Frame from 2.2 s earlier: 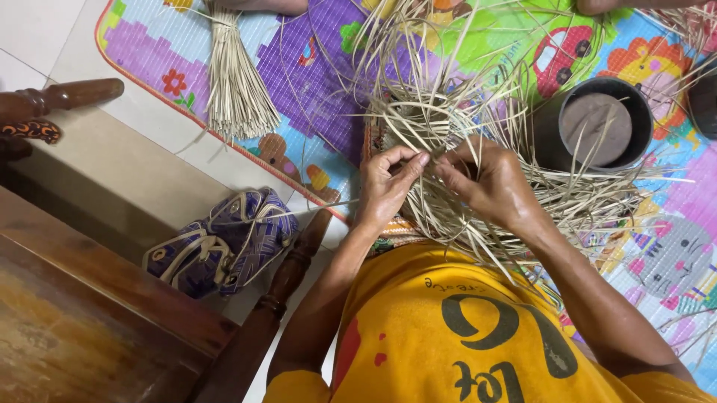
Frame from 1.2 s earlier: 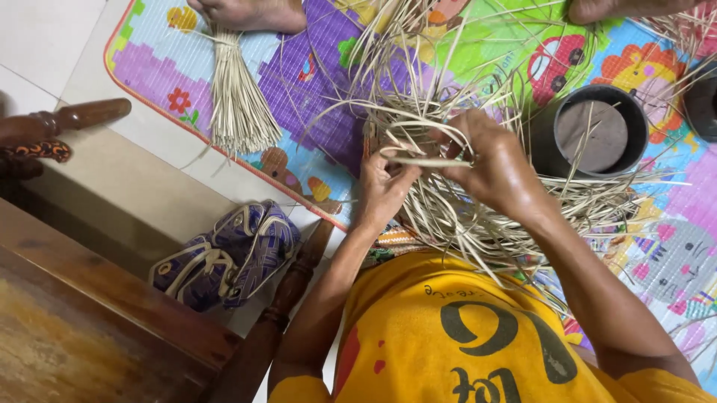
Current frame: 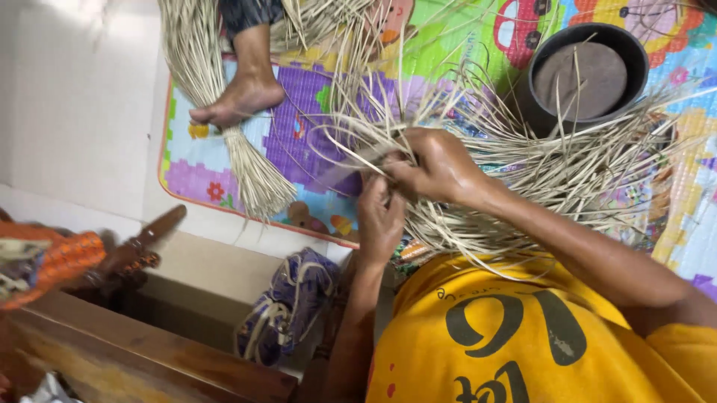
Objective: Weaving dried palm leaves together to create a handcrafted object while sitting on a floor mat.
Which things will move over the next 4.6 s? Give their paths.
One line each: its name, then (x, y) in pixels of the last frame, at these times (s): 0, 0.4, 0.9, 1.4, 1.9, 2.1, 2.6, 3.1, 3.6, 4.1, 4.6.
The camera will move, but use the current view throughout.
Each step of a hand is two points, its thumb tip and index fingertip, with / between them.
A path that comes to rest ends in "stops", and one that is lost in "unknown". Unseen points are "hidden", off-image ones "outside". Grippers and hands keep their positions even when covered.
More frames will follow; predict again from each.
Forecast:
partly woven palm leaf basket: (414, 162) (410, 166) (395, 174) (393, 170) (387, 168) (385, 171) (392, 199) (408, 200) (388, 170) (371, 171) (380, 173)
left hand: (399, 193)/(405, 191) (401, 175)/(388, 198) (375, 170)/(378, 175) (375, 178)/(381, 184) (384, 174)/(379, 169) (375, 181)/(378, 180) (367, 203)/(360, 185) (370, 212)/(366, 195) (377, 174)/(372, 156) (366, 168)/(371, 173) (360, 169)/(362, 170)
right hand: (392, 169)/(401, 168) (405, 177)/(406, 161) (405, 197)/(400, 187) (408, 191)/(414, 190) (367, 167)/(363, 158) (366, 150)/(373, 139) (378, 211)/(378, 180) (359, 257)/(356, 255) (401, 185)/(407, 165) (339, 131)/(348, 122) (377, 165)/(378, 163)

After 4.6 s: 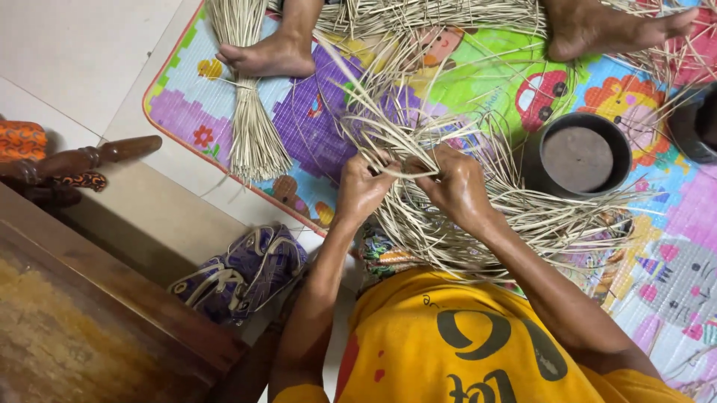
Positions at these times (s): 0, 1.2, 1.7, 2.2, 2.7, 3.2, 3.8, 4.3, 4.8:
partly woven palm leaf basket: (412, 179) (407, 162) (398, 180) (404, 169) (401, 178) (398, 170) (391, 177) (400, 180) (407, 184)
left hand: (395, 169)/(396, 171) (399, 156)/(390, 150) (357, 128)/(355, 129) (253, 127)/(271, 147) (378, 195)/(379, 186) (386, 173)/(387, 171) (379, 176)/(381, 170) (363, 170)/(366, 160) (382, 187)/(367, 175)
right hand: (411, 171)/(414, 169) (375, 197)/(408, 171) (409, 200)/(410, 195) (415, 195)/(425, 187) (411, 199)/(417, 193) (413, 196)/(418, 193) (384, 205)/(380, 158) (469, 268)/(467, 262) (645, 180)/(662, 170)

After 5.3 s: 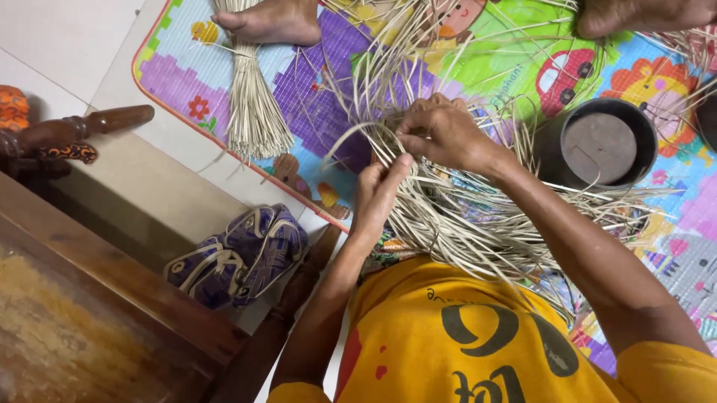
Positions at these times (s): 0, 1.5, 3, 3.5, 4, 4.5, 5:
partly woven palm leaf basket: (420, 174) (409, 165) (414, 176) (416, 178) (417, 176) (411, 173) (418, 183)
left hand: (409, 159)/(397, 190) (394, 142)/(387, 153) (407, 162)/(403, 164) (410, 161)/(407, 160) (408, 162)/(406, 160) (405, 154)/(401, 151) (403, 176)/(402, 163)
right hand: (402, 144)/(406, 140) (400, 220)/(401, 194) (426, 156)/(421, 153) (423, 148)/(420, 147) (412, 147)/(413, 145) (416, 151)/(418, 151) (421, 165)/(415, 161)

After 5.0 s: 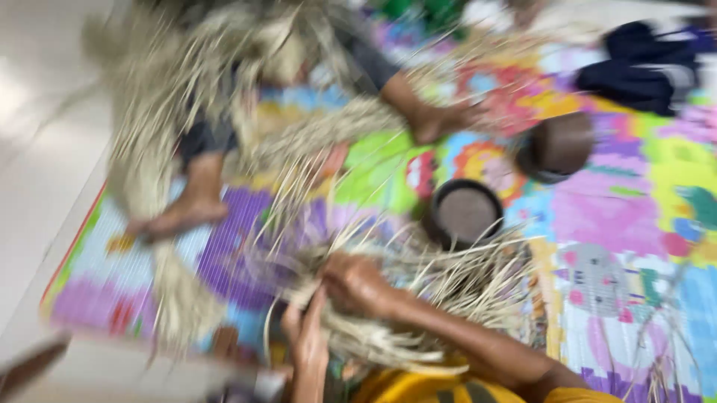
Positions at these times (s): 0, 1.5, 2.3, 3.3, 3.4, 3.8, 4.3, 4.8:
partly woven palm leaf basket: (334, 297) (311, 281) (310, 277) (318, 259) (319, 259) (312, 258) (318, 261) (327, 258)
left hand: (320, 295)/(317, 284) (294, 290)/(295, 286) (278, 288)/(285, 284) (302, 264)/(312, 263) (305, 264)/(314, 263) (308, 265)/(313, 260) (311, 265)/(315, 265) (317, 271)/(317, 275)
right hand: (329, 282)/(322, 280) (321, 268)/(307, 265) (324, 303)/(329, 294) (327, 264)/(320, 252) (329, 260)/(327, 242) (329, 264)/(326, 259) (347, 312)/(339, 299) (337, 274)/(345, 270)

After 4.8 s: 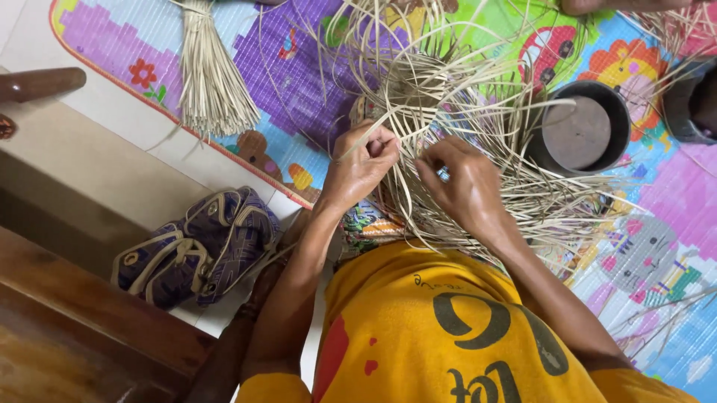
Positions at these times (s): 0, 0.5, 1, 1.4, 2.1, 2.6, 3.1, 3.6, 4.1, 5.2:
left hand: (395, 149)/(395, 153) (395, 151)/(404, 149) (404, 143)/(406, 146) (401, 148)/(405, 144) (411, 136)/(412, 133) (408, 134)/(408, 135) (412, 142)/(415, 147) (395, 127)/(396, 131) (404, 124)/(400, 135) (405, 128)/(396, 135)
right hand: (416, 163)/(426, 163) (403, 145)/(403, 133) (441, 159)/(437, 153) (412, 165)/(416, 161) (406, 140)/(413, 130) (443, 150)/(450, 143) (422, 156)/(424, 157) (426, 121)/(436, 109) (435, 142)/(446, 134) (406, 136)/(416, 128)

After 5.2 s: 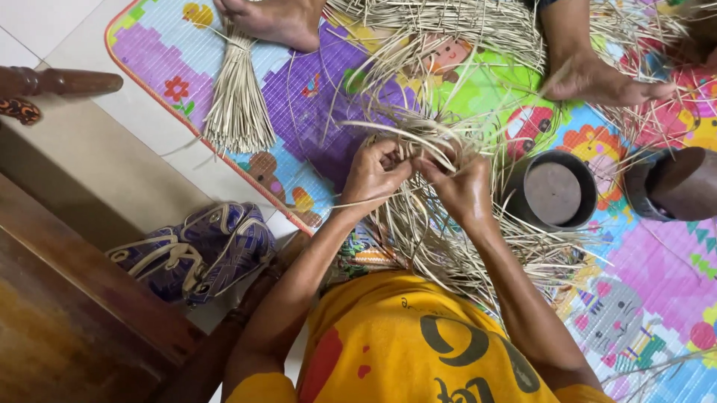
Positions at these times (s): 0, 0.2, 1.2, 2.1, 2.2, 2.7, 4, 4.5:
left hand: (419, 161)/(409, 166) (416, 159)/(407, 163) (406, 154)/(408, 152) (409, 159)/(406, 165) (407, 159)/(398, 168) (406, 167)/(397, 181) (408, 157)/(403, 164) (403, 154)/(397, 159)
right hand: (419, 166)/(428, 160) (443, 174)/(453, 163) (450, 118)/(467, 113) (427, 178)/(429, 178) (415, 186)/(415, 189) (422, 193)/(420, 194) (416, 167)/(419, 158) (546, 160)/(545, 140)

